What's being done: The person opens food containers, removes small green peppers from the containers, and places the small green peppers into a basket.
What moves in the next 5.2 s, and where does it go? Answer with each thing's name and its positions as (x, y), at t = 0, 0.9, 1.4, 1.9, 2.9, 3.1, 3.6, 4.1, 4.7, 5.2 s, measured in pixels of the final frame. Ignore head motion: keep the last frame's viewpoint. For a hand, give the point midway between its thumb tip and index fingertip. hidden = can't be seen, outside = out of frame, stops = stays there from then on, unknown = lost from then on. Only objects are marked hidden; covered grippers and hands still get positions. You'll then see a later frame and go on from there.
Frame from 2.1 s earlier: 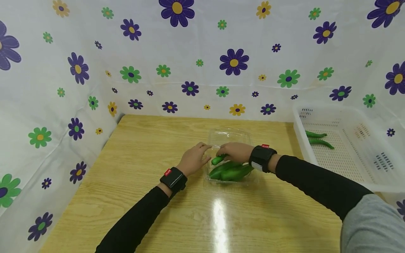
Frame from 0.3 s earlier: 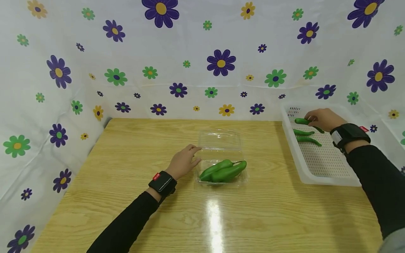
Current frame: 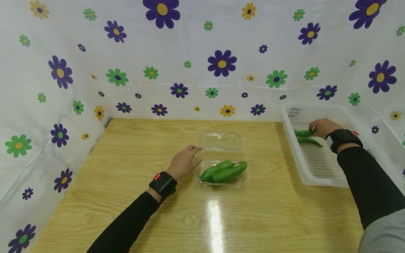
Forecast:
slim curved green pepper: (310, 133) (304, 145) (303, 145) (304, 145) hidden hidden (309, 149) stops
right hand: (298, 134) (293, 147) (292, 147) (292, 146) (261, 132) (242, 144) (219, 169) (216, 173) (215, 174) (215, 176)

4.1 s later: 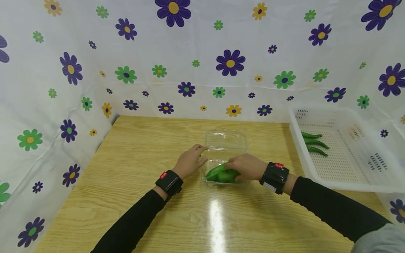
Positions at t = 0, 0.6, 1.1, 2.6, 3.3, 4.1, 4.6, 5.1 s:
large plump green pepper: (229, 176) (230, 176) (230, 176) (232, 166) (250, 142) (307, 113) (326, 121) (329, 133)
right hand: (222, 173) (221, 173) (222, 176) (224, 165) (239, 142) (291, 116) (311, 125) (313, 136)

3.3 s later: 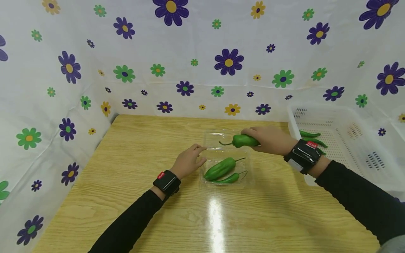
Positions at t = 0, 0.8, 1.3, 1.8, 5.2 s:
large plump green pepper: (248, 141) (305, 111) (325, 120) (327, 132) (324, 160)
right hand: (237, 141) (289, 115) (309, 124) (311, 135) (308, 149)

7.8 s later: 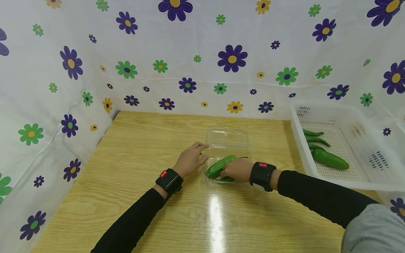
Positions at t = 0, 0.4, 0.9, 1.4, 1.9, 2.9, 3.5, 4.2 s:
slim curved green pepper: (226, 180) (226, 180) (226, 180) (225, 178) (226, 166) (309, 99) (342, 111) hidden
right hand: (219, 177) (220, 177) (220, 178) (220, 176) (223, 164) (296, 105) (330, 118) unknown

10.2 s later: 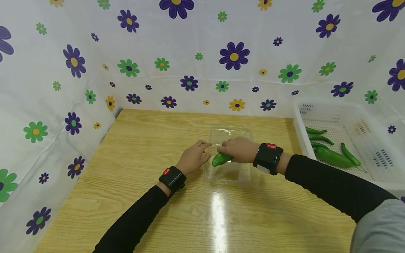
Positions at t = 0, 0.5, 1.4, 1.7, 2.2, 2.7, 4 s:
large green pepper with thin stem: (225, 157) (236, 132) (330, 103) (340, 111) (331, 135) (332, 157) hidden
right hand: (219, 156) (230, 134) (313, 107) (324, 114) (316, 136) (314, 156) unknown

